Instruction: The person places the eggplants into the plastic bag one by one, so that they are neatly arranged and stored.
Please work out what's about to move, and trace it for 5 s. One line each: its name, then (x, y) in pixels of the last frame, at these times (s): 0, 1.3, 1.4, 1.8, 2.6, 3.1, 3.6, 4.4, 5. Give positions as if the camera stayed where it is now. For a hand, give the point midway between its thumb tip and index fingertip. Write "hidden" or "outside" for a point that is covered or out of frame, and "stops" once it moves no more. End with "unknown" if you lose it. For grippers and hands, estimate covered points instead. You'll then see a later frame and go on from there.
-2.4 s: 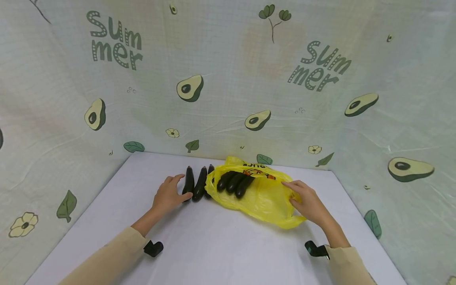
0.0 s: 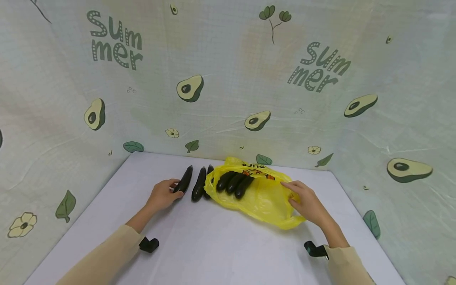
dark purple eggplant: (184, 182) (206, 185) (208, 187) (215, 190) (236, 196) (242, 196) (245, 195) (248, 192) (251, 191)
left hand: (180, 189) (199, 194) (201, 196) (208, 199) (232, 205) (239, 204) (242, 202) (247, 202) (248, 199)

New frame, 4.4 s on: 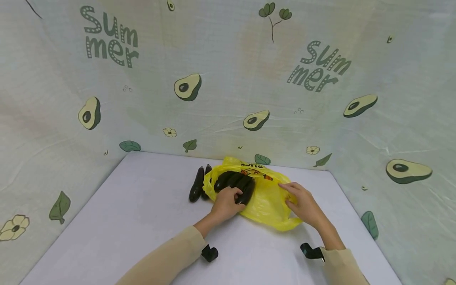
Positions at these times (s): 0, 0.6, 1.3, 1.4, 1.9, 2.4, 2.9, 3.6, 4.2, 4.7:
left hand: (245, 203) (247, 200) (248, 197) (247, 197) (248, 196) (244, 195) (220, 180) (198, 182) (194, 186) (196, 187)

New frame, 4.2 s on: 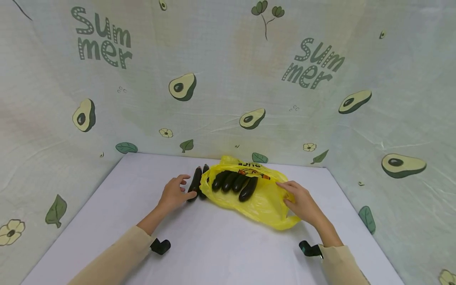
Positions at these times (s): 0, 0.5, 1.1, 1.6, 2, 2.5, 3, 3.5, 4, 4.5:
dark purple eggplant: (195, 184) (195, 183) (194, 183) (191, 183) (189, 181) (194, 179) (209, 186) (220, 193) (236, 198) (245, 199)
left hand: (191, 186) (193, 187) (194, 188) (189, 187) (186, 185) (191, 184) (206, 193) (217, 201) (233, 207) (244, 206)

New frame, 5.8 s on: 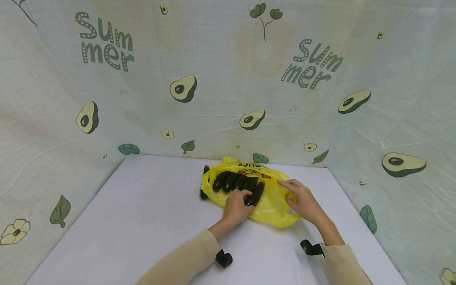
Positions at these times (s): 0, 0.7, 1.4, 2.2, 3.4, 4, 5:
left hand: (254, 203) (256, 199) (256, 198) (251, 192) (207, 185) (205, 190) (199, 189)

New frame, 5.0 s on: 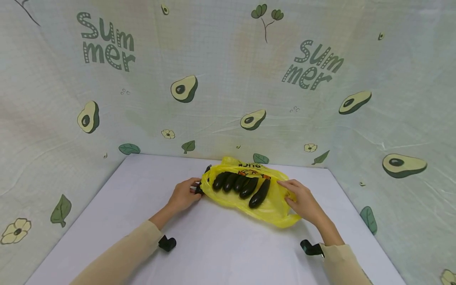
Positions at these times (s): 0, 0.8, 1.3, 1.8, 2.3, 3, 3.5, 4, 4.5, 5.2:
dark purple eggplant: (202, 181) (200, 181) (194, 180) (195, 175) (213, 186) (237, 201) (253, 205) (258, 203) (263, 203) (267, 199)
left hand: (200, 189) (197, 190) (188, 187) (186, 184) (204, 195) (229, 209) (247, 212) (253, 211) (259, 210) (263, 208)

